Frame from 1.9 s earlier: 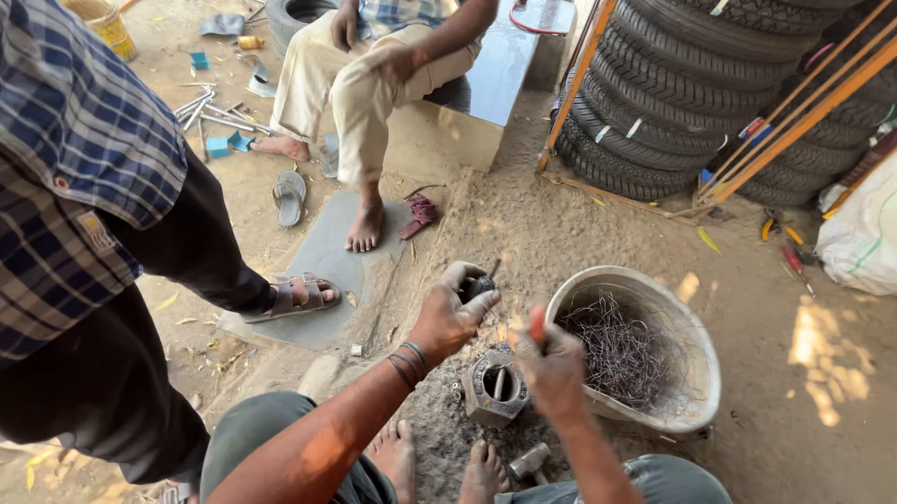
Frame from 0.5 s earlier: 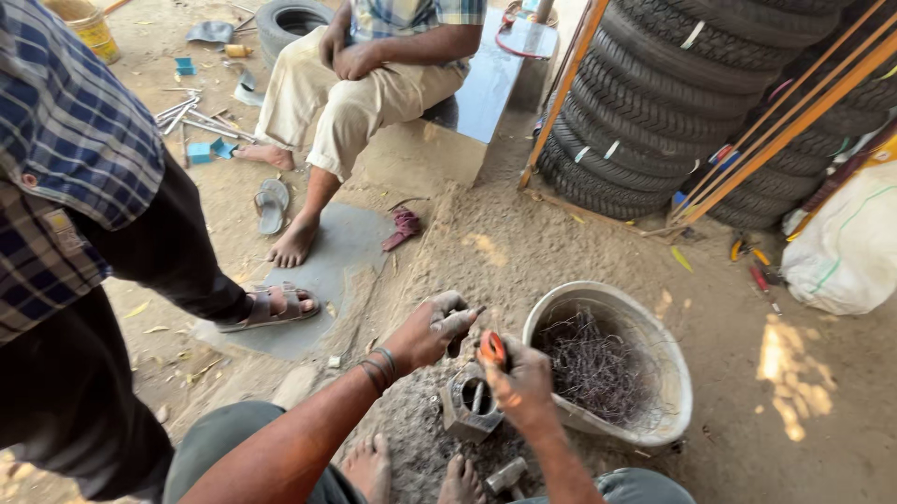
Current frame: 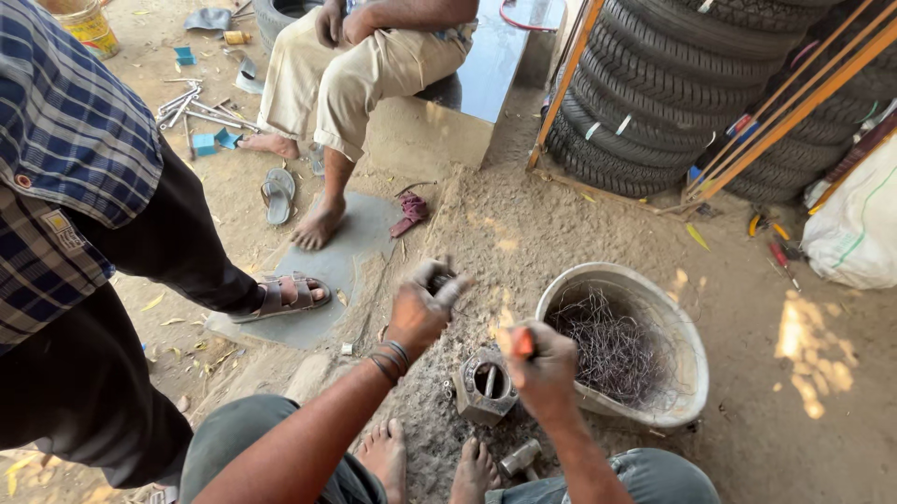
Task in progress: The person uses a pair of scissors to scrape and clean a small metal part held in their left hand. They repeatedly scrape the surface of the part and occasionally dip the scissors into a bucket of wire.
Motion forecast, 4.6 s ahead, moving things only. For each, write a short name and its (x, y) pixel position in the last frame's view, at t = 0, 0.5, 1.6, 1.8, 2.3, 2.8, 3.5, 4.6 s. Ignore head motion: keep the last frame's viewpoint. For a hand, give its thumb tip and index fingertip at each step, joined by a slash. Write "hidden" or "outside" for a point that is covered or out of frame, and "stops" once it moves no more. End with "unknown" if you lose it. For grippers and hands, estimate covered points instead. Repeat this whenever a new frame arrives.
orange-handled scissors: (524, 344) (607, 342) (528, 341) (505, 352) (631, 310) (639, 316) (577, 375) (570, 381)
small dark metal motor armature: (440, 283) (437, 290) (479, 331) (473, 329) (448, 313) (458, 318) (483, 330) (487, 347)
left hand: (467, 278)/(455, 280) (455, 292)/(456, 299) (493, 342)/(500, 332) (496, 340)/(502, 331) (470, 318)/(471, 316) (472, 339)/(480, 310) (491, 349)/(495, 318) (497, 376)/(497, 338)
right hand: (506, 337)/(509, 344) (582, 311)/(587, 334) (505, 341)/(515, 322) (489, 345)/(499, 342) (623, 314)/(638, 315) (624, 305)/(646, 325) (558, 346)/(540, 348) (534, 362)/(532, 356)

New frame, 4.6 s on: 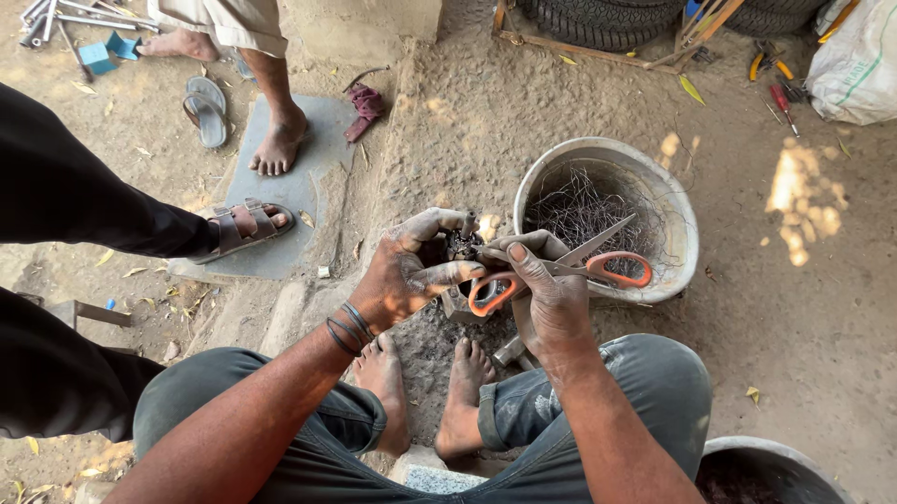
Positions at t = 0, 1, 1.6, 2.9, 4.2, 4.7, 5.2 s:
orange-handled scissors: (558, 266) (552, 268) (530, 267) (624, 266) (683, 255) (749, 253) (676, 244)
small dark metal motor armature: (460, 242) (479, 273) (462, 260) (477, 291) (431, 254) (391, 259) (391, 203)
left hand: (475, 273)/(472, 231) (468, 272)/(484, 257) (461, 248)/(466, 237) (482, 314)/(497, 279) (450, 264)/(444, 252) (404, 269)/(411, 249) (415, 228)/(386, 217)
right hand: (515, 251)/(513, 245) (516, 262)/(506, 285) (477, 270)/(484, 261) (582, 246)/(588, 255) (647, 239)/(655, 245) (718, 223)/(724, 234) (650, 227)/(645, 228)

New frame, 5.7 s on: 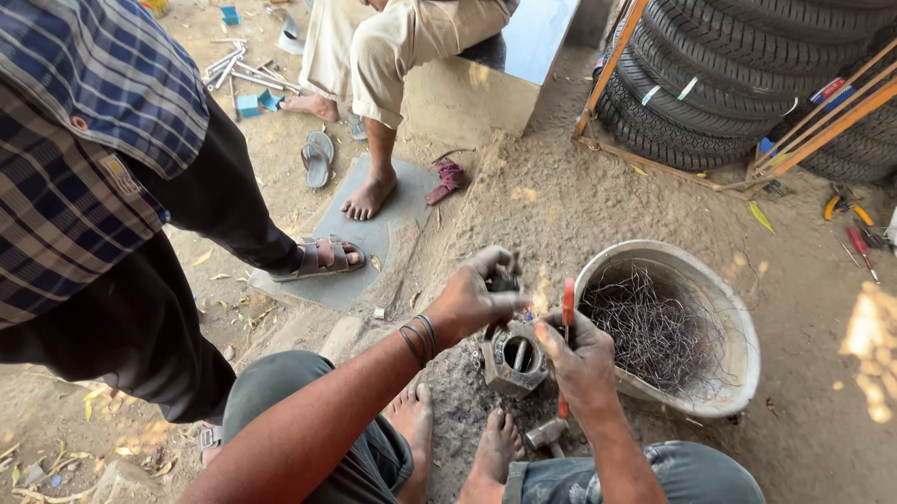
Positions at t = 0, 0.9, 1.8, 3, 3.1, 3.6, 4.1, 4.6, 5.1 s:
orange-handled scissors: (568, 329) (644, 327) (778, 353) (737, 372) (685, 368) (647, 378) (645, 380) (616, 403) (609, 394)
small dark metal motor armature: (502, 284) (483, 299) (460, 245) (514, 287) (523, 291) (550, 317) (550, 326) (531, 322) (543, 334)
left hand: (528, 299)/(517, 270) (513, 318)/(497, 291) (471, 231)/(460, 224) (520, 305)/(532, 237) (529, 311)/(539, 246) (547, 336)/(569, 300) (545, 341)/(569, 313) (546, 353)/(549, 309) (540, 345)/(554, 318)
right hand: (539, 331)/(536, 327) (613, 314)/(613, 317) (743, 330)/(745, 340) (723, 322)/(698, 324) (651, 328)/(630, 332) (593, 344)/(595, 335) (595, 349)/(592, 338) (574, 345)/(578, 341) (563, 349)/(571, 332)

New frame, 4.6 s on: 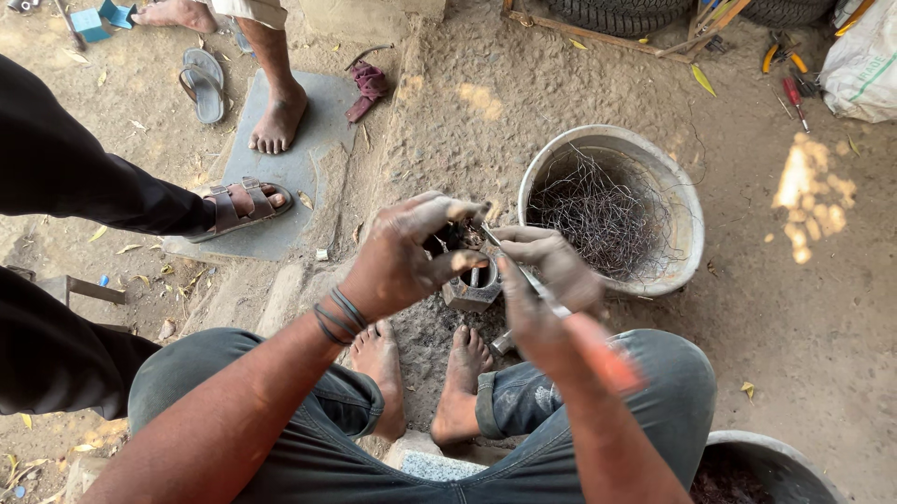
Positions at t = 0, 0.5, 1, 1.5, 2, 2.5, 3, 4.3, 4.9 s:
orange-handled scissors: (554, 305) (547, 297) (524, 315) (571, 271) (572, 262) (611, 278) (640, 252) (597, 242) (649, 268)
small dark metal motor armature: (457, 235) (474, 246) (428, 228) (406, 193) (394, 204) (376, 157) (414, 199) (423, 234) (385, 195)
left hand: (478, 266)/(475, 217) (470, 259)/(484, 225) (458, 209)/(432, 210) (383, 146)/(416, 174) (398, 167)/(439, 189) (408, 167)/(393, 142) (440, 207)/(414, 205) (446, 204)/(455, 224) (417, 214)/(406, 188)
right hand: (504, 253)/(508, 248) (495, 259)/(502, 239) (488, 258)/(501, 265) (537, 241)/(535, 249) (544, 229)/(546, 238) (580, 233)/(590, 246) (609, 217)/(628, 200) (555, 212)/(557, 221) (612, 211)/(614, 228)

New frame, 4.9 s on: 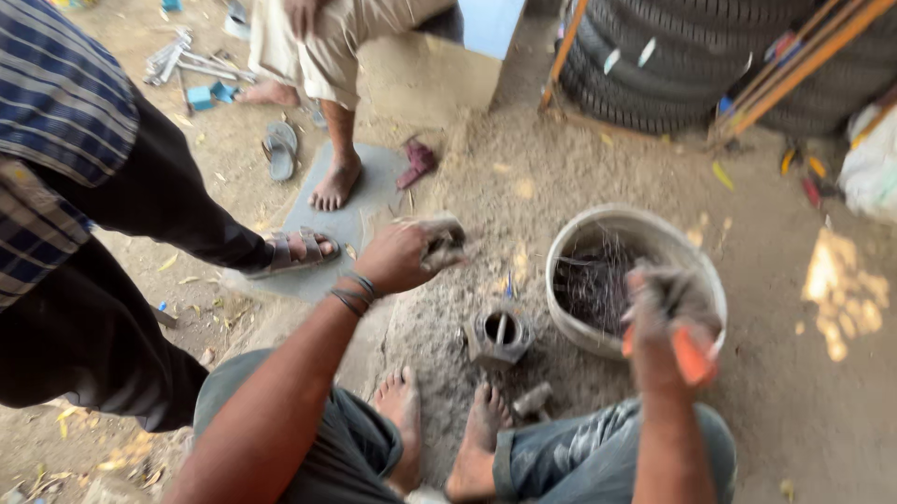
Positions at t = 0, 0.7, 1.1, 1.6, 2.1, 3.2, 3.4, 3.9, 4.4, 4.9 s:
orange-handled scissors: (670, 325) (698, 317) (676, 317) (527, 327) (557, 348) (589, 334) (604, 319) (616, 307) (533, 339) (536, 337)
small dark metal motor armature: (442, 245) (397, 200) (413, 214) (469, 248) (476, 254) (414, 230) (377, 204) (487, 293) (462, 277) (471, 308)
left hand: (467, 263)/(459, 242) (422, 197)/(402, 190) (431, 199)/(423, 200) (490, 245)/(474, 242) (504, 266)/(478, 257) (423, 204)/(419, 215) (368, 167)/(374, 178) (523, 301)/(535, 266) (494, 274)/(477, 278) (495, 294)/(513, 280)
right hand: (637, 273)/(638, 288) (664, 286)/(666, 293) (662, 284)/(658, 272) (505, 306)/(501, 296) (537, 305)/(530, 295) (546, 307)/(551, 309) (560, 293)/(564, 300) (602, 288)/(580, 301) (500, 322)/(514, 328) (508, 322)/(523, 328)

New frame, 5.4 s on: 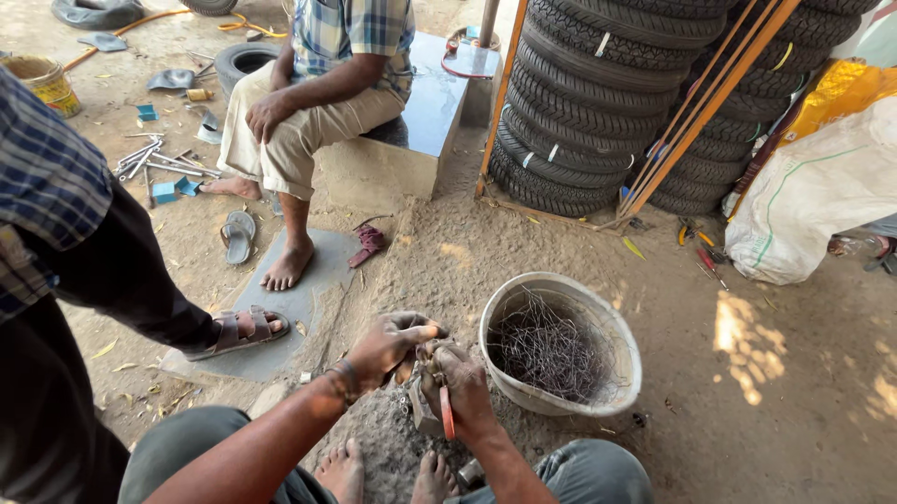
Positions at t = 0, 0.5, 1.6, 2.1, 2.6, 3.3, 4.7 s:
orange-handled scissors: (443, 389) (487, 374) (466, 363) (542, 355) (469, 359) hidden (518, 366)
small dark metal motor armature: (415, 353) (437, 333) (418, 337) (478, 345) (395, 316) (485, 340) (461, 335)
left hand: (432, 331)/(439, 331) (450, 324)/(453, 326) (435, 308)/(433, 311) (476, 364)/(484, 355) (417, 329)/(411, 325) (499, 359)/(501, 350) (491, 321)/(480, 324)
right hand: (426, 373)/(431, 364) (461, 358)/(452, 355) (437, 353)/(429, 348) (527, 341)/(520, 342) (433, 376)/(425, 373) (516, 353)/(521, 346) (481, 354)/(484, 345)

